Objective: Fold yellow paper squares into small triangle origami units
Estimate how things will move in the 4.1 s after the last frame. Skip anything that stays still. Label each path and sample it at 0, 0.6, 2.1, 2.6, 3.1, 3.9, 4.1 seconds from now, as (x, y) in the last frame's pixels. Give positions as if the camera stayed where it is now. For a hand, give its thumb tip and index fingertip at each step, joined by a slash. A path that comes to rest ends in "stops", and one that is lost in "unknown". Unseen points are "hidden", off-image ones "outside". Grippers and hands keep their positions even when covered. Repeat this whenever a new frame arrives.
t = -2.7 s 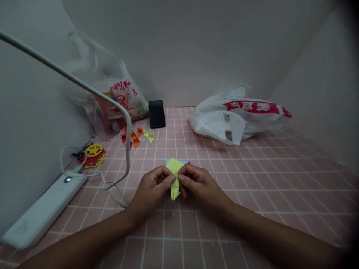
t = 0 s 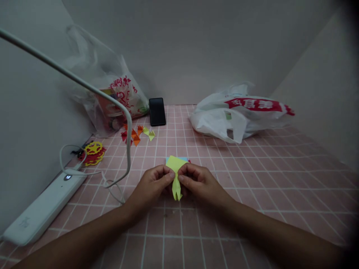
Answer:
right hand: (176, 177)/(179, 180) (176, 179)/(179, 183) (176, 176)/(180, 182) (175, 179)/(180, 184) (176, 179)/(181, 185) (178, 185)/(182, 187) (181, 186)/(184, 192)

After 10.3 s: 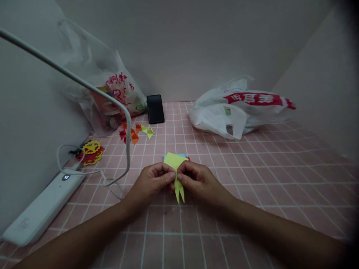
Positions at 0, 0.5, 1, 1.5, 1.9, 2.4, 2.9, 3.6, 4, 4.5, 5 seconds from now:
folded yellow origami paper: (178, 188) (178, 187) (179, 188) (179, 188) (179, 188) (178, 186) (178, 187) (178, 187) (173, 180) (169, 177) (173, 171)
left hand: (179, 174)/(174, 176) (179, 174)/(175, 176) (179, 174)/(176, 177) (179, 175)/(175, 177) (179, 176)/(175, 178) (177, 172)/(176, 175) (178, 173)/(176, 175) (178, 172)/(175, 177) (170, 168)/(167, 172) (167, 161)/(162, 162) (171, 169)/(167, 164)
right hand: (175, 174)/(180, 180) (176, 174)/(180, 181) (176, 175)/(181, 181) (176, 175)/(181, 182) (177, 177)/(180, 183) (178, 175)/(181, 182) (176, 175)/(179, 183) (176, 175)/(178, 182) (176, 173)/(177, 179) (176, 178)/(177, 178) (181, 173)/(178, 172)

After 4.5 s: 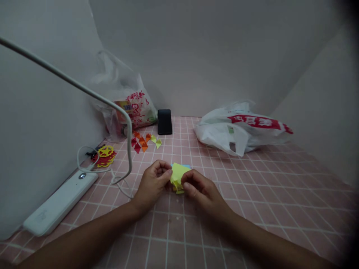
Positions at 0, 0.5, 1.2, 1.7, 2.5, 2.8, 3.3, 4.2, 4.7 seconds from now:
folded yellow origami paper: (177, 185) (180, 180) (181, 178) (180, 178) (183, 181) (182, 179) (184, 180) (184, 181) (183, 183)
left hand: (175, 169)/(171, 170) (179, 178)/(175, 173) (183, 182)/(178, 177) (183, 175)/(179, 181) (185, 182)/(181, 179) (183, 181)/(179, 181) (180, 183)/(181, 180) (182, 184)/(180, 181) (182, 181)/(179, 179)
right hand: (183, 186)/(184, 187) (187, 183)/(184, 181) (188, 181)/(186, 180) (185, 182)/(185, 186) (185, 180)/(187, 185) (185, 182)/(186, 179) (190, 183)/(189, 185) (187, 183)/(188, 183) (185, 183)/(187, 181)

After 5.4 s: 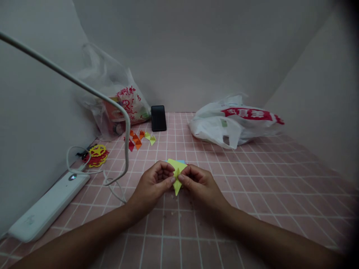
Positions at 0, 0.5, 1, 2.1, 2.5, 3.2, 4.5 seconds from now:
folded yellow origami paper: (177, 182) (176, 185) (177, 195) (179, 176) (178, 175) (178, 176) (177, 181)
left hand: (177, 178)/(174, 173) (179, 177)/(174, 178) (182, 189)/(176, 181) (179, 179)/(174, 176) (175, 180)/(174, 173) (173, 178)/(172, 178) (174, 176)/(170, 168)
right hand: (177, 176)/(183, 182) (176, 177)/(180, 185) (174, 181)/(180, 184) (185, 167)/(190, 174) (185, 167)/(189, 175) (185, 167)/(189, 175) (177, 178)/(185, 183)

